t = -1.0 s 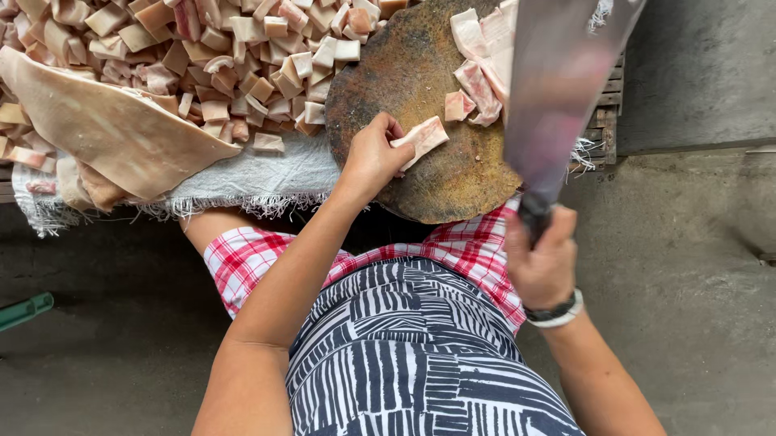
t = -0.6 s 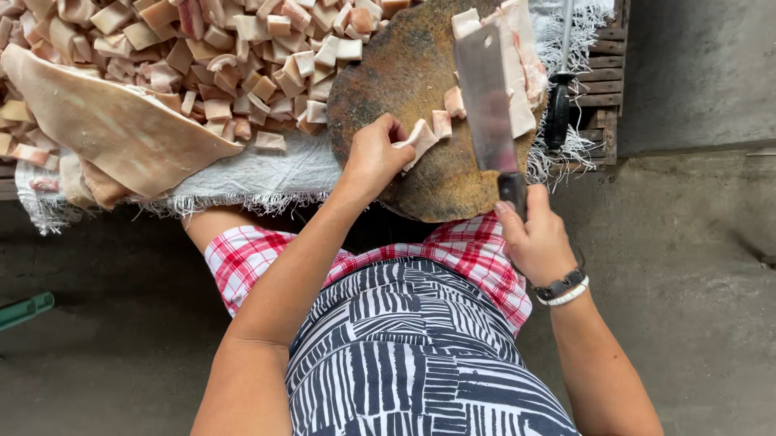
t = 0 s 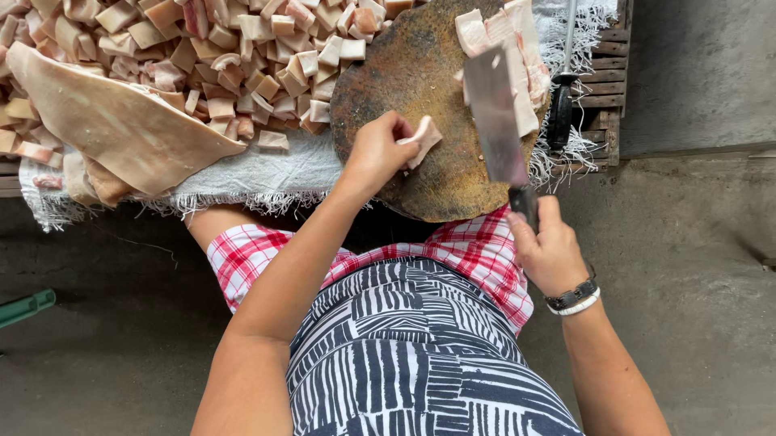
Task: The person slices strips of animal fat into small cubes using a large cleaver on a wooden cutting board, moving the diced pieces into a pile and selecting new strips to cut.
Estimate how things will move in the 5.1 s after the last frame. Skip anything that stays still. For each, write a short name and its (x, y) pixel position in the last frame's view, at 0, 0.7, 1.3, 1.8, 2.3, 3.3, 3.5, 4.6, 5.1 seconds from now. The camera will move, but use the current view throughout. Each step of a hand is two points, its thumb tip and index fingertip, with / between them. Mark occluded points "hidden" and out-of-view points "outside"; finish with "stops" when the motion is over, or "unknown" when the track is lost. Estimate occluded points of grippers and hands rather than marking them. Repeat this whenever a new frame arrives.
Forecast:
large steel cleaver with black handle: (497, 121) (496, 102) (444, 145) (513, 79) (566, 29) (585, 57) (583, 67) (471, 137) (461, 156)
pale strip of fat: (420, 140) (419, 137) (419, 139) (426, 120) hidden hidden hidden hidden hidden
handful of diced fat cubes: (454, 106) (454, 106) (454, 106) (454, 106) (471, 69) hidden hidden hidden hidden
pink-streaked strip of fat: (476, 86) (476, 86) (476, 86) (476, 86) (476, 86) (476, 86) (476, 86) (432, 138) (429, 142)
left hand: (413, 147)/(405, 136) (416, 151)/(406, 127) (417, 153)/(408, 129) (422, 121)/(415, 113) (487, 98)/(494, 76) outside unknown
right hand: (512, 218)/(528, 218) (507, 212)/(521, 208) (478, 224)/(498, 216) (514, 188)/(522, 184) (548, 133)/(562, 130) (563, 170)/(571, 170) (557, 178)/(565, 177) (486, 220)/(501, 219) (494, 225)/(514, 218)

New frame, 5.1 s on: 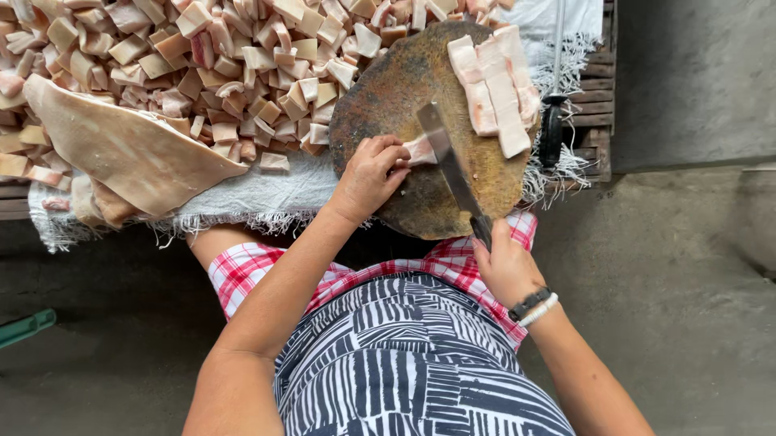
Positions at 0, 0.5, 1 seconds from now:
large steel cleaver with black handle: (450, 163) (471, 117) (499, 96)
left hand: (404, 170)/(404, 157) (402, 170)/(399, 164) (417, 159)/(414, 152)
right hand: (484, 229)/(502, 222) (491, 222)/(508, 216) (511, 208)/(528, 206)

